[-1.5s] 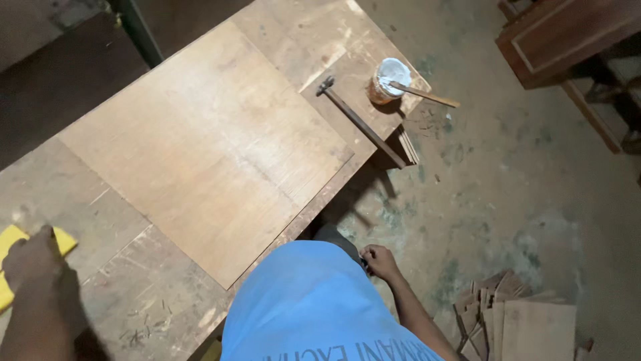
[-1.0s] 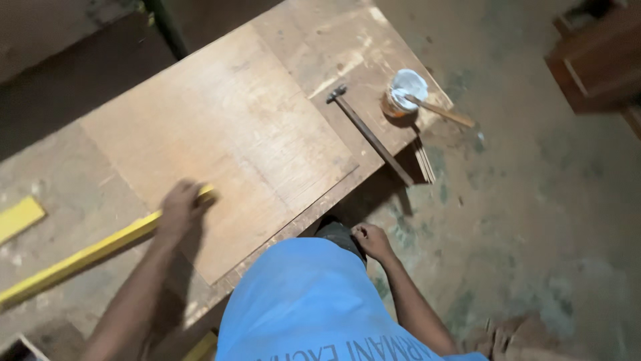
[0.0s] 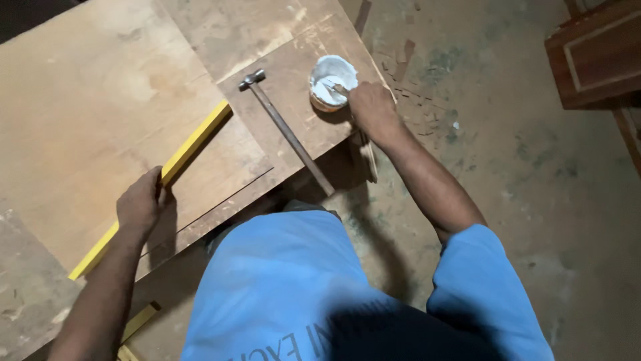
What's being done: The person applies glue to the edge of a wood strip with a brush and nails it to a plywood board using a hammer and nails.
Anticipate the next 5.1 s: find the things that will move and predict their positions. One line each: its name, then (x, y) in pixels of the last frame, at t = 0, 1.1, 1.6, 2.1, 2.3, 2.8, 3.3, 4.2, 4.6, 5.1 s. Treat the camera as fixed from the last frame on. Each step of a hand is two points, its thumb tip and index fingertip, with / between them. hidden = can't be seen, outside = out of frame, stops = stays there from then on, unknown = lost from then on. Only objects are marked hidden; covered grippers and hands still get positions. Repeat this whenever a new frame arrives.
yellow wood strip: (160, 180) (152, 178) (151, 171) (153, 171) stops
wooden glue brush: (353, 96) (347, 107) (355, 105) (358, 109) stops
left hand: (164, 190)/(159, 171) (99, 254)/(79, 261) (96, 250)/(77, 257) (96, 250)/(78, 257) (98, 248)/(81, 254) stops
right hand: (361, 103)/(362, 100) (363, 110)/(363, 109) (375, 114)/(365, 107) (372, 124)/(373, 115) stops

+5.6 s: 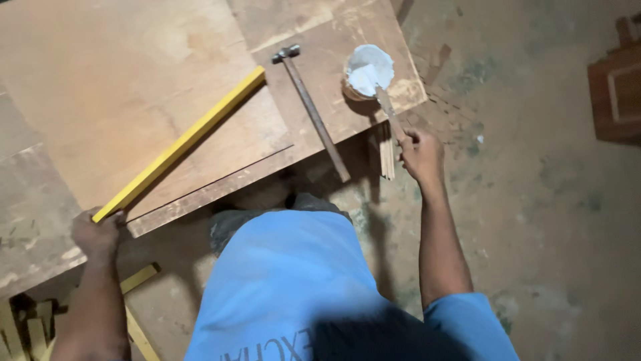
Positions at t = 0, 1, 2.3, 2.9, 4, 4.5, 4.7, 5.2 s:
yellow wood strip: (179, 144) (162, 139) (146, 184) (130, 173) (187, 135) (188, 134) (192, 136) (198, 140)
wooden glue brush: (394, 120) (222, 196) (281, 187) (173, 236) (272, 118) (299, 87) (305, 83) (319, 79)
left hand: (120, 213)/(107, 213) (112, 196)/(114, 194) (170, 230)/(153, 223) (94, 239)/(80, 227) (118, 217)/(113, 211) (120, 222)/(115, 207) (124, 222)/(119, 208) (132, 224)/(125, 215)
right hand: (405, 136)/(402, 130) (247, 225)/(240, 212) (281, 232)/(277, 219) (206, 253)/(197, 242) (298, 145)/(292, 127) (318, 113)/(315, 97) (323, 102)/(320, 87) (329, 96)/(329, 83)

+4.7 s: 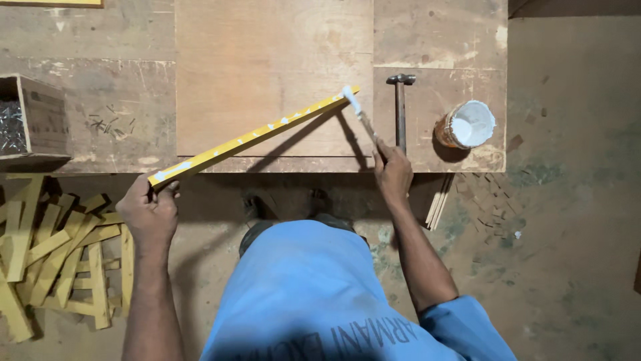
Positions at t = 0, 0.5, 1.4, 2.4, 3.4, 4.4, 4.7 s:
yellow wood strip: (254, 135) (256, 139) (256, 140) (272, 147) (272, 140) (263, 141) (265, 139)
wooden glue brush: (369, 128) (381, 129) (381, 104) (373, 97) (359, 80) (362, 120) (367, 128)
left hand: (166, 185)/(168, 172) (170, 187)/(168, 178) (171, 189)/(167, 179) (209, 203)/(202, 186) (210, 195)/(205, 181) (193, 189)/(185, 184) (189, 187)/(183, 181)
right hand: (376, 152)/(380, 138) (383, 147)/(389, 136) (384, 132)/(390, 116) (360, 98)/(355, 100) (346, 104)/(342, 96) (366, 138)/(367, 124) (383, 154)/(380, 142)

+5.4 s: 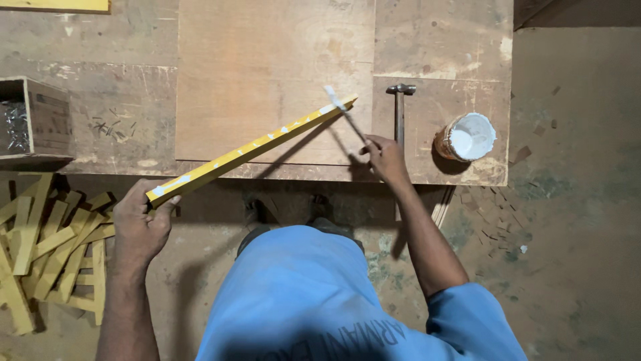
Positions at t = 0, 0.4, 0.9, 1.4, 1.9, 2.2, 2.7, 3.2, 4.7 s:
yellow wood strip: (252, 148) (251, 145) (251, 145) (251, 146) (252, 147) (251, 146) (252, 144) (250, 146) (198, 159)
wooden glue brush: (354, 125) (336, 152) (381, 108) (365, 97) (335, 107) (369, 114) (320, 143) (319, 156) (248, 196)
left hand: (173, 193)/(169, 185) (171, 190)/(165, 186) (174, 192)/(168, 188) (177, 193)/(172, 184) (176, 194)/(171, 183) (173, 192)/(168, 185) (175, 190)/(168, 183) (176, 193)/(171, 185) (152, 196)/(144, 183)
right hand: (368, 141)/(364, 136) (351, 174)/(349, 160) (363, 123)/(365, 112) (348, 113)/(347, 98) (345, 126)/(342, 107) (373, 134)/(369, 123) (339, 164)/(334, 154) (340, 182)/(336, 167) (259, 222)/(258, 202)

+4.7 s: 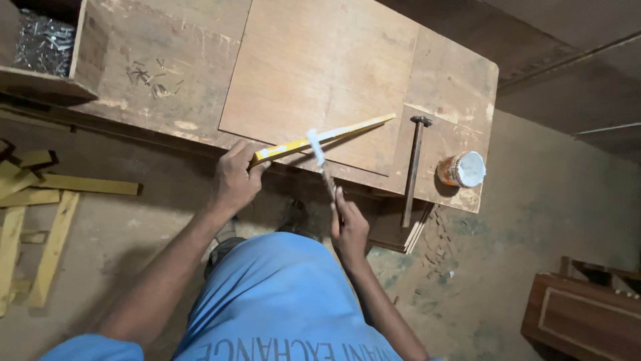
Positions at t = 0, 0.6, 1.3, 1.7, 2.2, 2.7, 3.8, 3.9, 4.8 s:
yellow wood strip: (325, 137) (326, 136) (327, 135) (330, 137) (329, 136) (331, 136) (320, 133) (309, 135) (292, 154)
wooden glue brush: (330, 180) (343, 186) (372, 162) (324, 161) (359, 169) (304, 185) (442, 171) (464, 187) (493, 212)
left hand: (264, 161)/(266, 148) (266, 160)/(268, 147) (265, 161)/(266, 148) (269, 164)/(270, 149) (271, 161)/(272, 146) (269, 163)/(277, 147) (251, 152)/(245, 143) (234, 151)/(232, 141) (216, 166)/(207, 155)
right hand: (334, 205)/(338, 187) (356, 206)/(347, 202) (374, 185)/(377, 172) (330, 192)/(331, 171) (361, 196)/(363, 177) (320, 217)/(315, 193) (432, 198)/(431, 193) (459, 202)/(459, 193) (424, 171)/(428, 160)

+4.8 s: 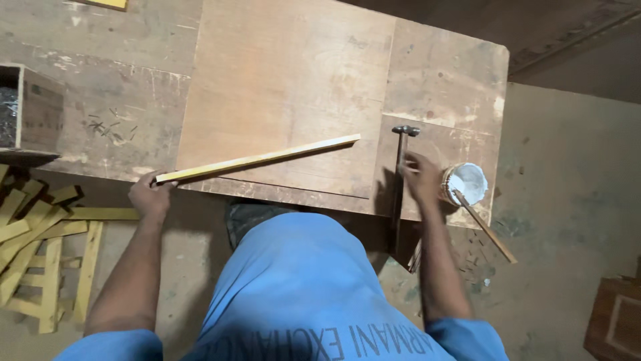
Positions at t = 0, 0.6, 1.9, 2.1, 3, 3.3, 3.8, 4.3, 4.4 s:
yellow wood strip: (258, 158) (277, 185) (277, 191) (278, 192) (277, 192) hidden hidden hidden hidden
left hand: (174, 182)/(164, 172) (187, 183)/(181, 172) (165, 166)/(174, 159) (170, 155)/(178, 157) (171, 142)/(173, 151) (176, 154)/(181, 153) (187, 159)/(190, 161) (182, 155)/(185, 158) (182, 156)/(185, 160)
right hand: (401, 168)/(407, 154) (368, 199)/(373, 191) (364, 205)/(367, 192) (362, 205)/(367, 194) (362, 202)/(375, 196) (363, 194)/(370, 192) (364, 191)/(373, 183) (361, 191)/(373, 187) (361, 192)/(371, 189)

